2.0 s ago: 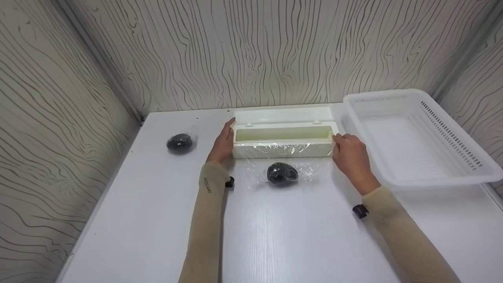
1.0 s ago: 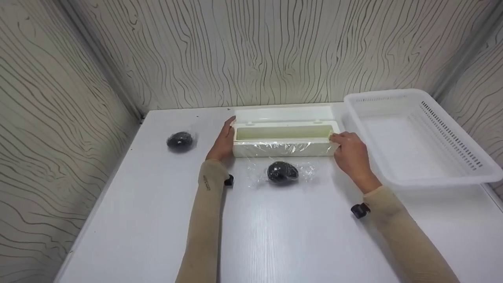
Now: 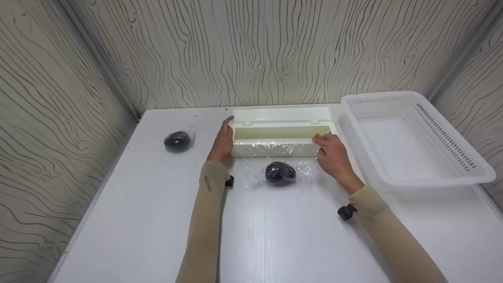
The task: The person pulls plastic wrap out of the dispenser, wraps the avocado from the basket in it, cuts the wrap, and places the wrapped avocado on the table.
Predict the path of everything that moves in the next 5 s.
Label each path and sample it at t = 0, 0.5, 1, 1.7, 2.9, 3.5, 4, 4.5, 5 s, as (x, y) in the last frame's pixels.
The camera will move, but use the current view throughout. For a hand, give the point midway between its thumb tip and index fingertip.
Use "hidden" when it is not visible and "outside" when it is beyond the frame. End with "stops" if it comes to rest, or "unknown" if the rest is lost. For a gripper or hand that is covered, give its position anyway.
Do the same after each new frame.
right hand: (324, 150) (318, 149) (320, 146) (317, 146) (293, 146) (296, 146) (290, 148) (280, 148) (273, 147)

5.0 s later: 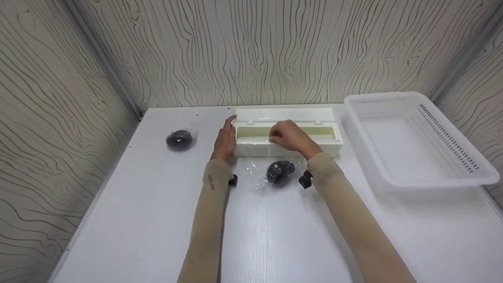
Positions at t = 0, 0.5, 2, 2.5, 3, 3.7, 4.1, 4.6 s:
right hand: (275, 147) (268, 147) (264, 146) (259, 146) (253, 146) (259, 148) (258, 149) (252, 149)

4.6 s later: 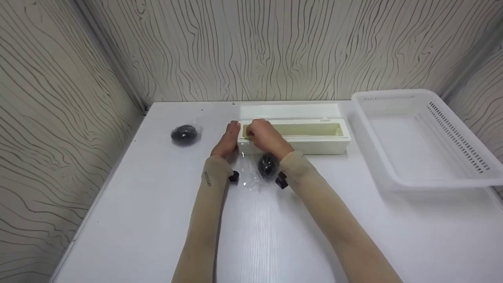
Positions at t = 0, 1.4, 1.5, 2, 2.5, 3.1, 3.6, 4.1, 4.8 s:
dark avocado: (268, 165) (268, 165) (268, 165) (268, 165) (268, 165) (268, 165) (265, 172) (263, 178) (265, 182)
sheet of clear plastic wrap: (252, 165) (252, 165) (252, 165) (252, 165) (252, 165) (250, 169) (250, 172) (253, 172) (256, 176)
right hand: (257, 145) (250, 145) (252, 144) (255, 147) (256, 149) (258, 151) (255, 154) stops

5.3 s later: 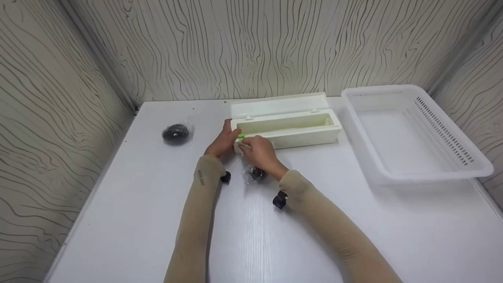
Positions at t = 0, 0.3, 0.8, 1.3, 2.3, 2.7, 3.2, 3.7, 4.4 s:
dark avocado: (256, 172) (261, 170) (266, 167) (271, 166) (272, 166) (275, 166) (272, 164) stops
sheet of clear plastic wrap: (251, 168) (253, 164) (260, 162) (264, 162) (266, 161) (266, 161) (266, 157) stops
left hand: (245, 130) (246, 131) (245, 129) (245, 129) (249, 127) (244, 127) (243, 126) (243, 124) (269, 163)
right hand: (245, 154) (249, 152) (252, 155) (262, 158) (267, 159) (268, 159) (267, 157) (270, 147) (281, 156)

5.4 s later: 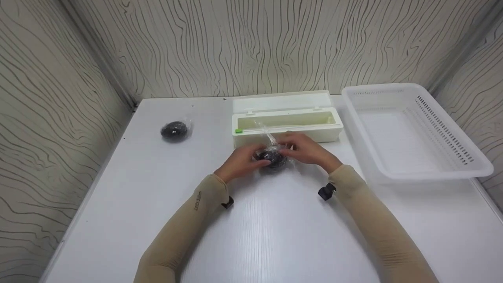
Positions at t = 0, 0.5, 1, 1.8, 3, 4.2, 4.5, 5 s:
left hand: (275, 162) (273, 151) (271, 160) (274, 164) (274, 162) (280, 161) stops
right hand: (282, 156) (281, 159) (282, 156) (285, 158) (295, 156) (281, 158) stops

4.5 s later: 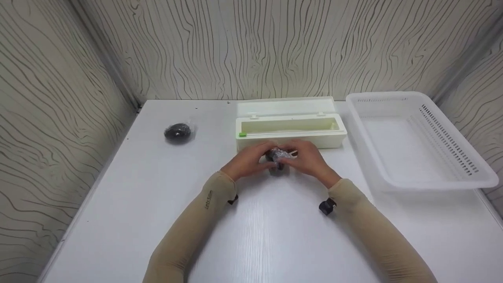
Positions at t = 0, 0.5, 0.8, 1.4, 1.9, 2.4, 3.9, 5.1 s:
left hand: (285, 164) (283, 162) (283, 162) (281, 160) (281, 162) (282, 167) (281, 174) (283, 170)
right hand: (284, 161) (287, 161) (288, 161) (287, 160) (287, 158) (287, 159) (291, 174) (285, 175)

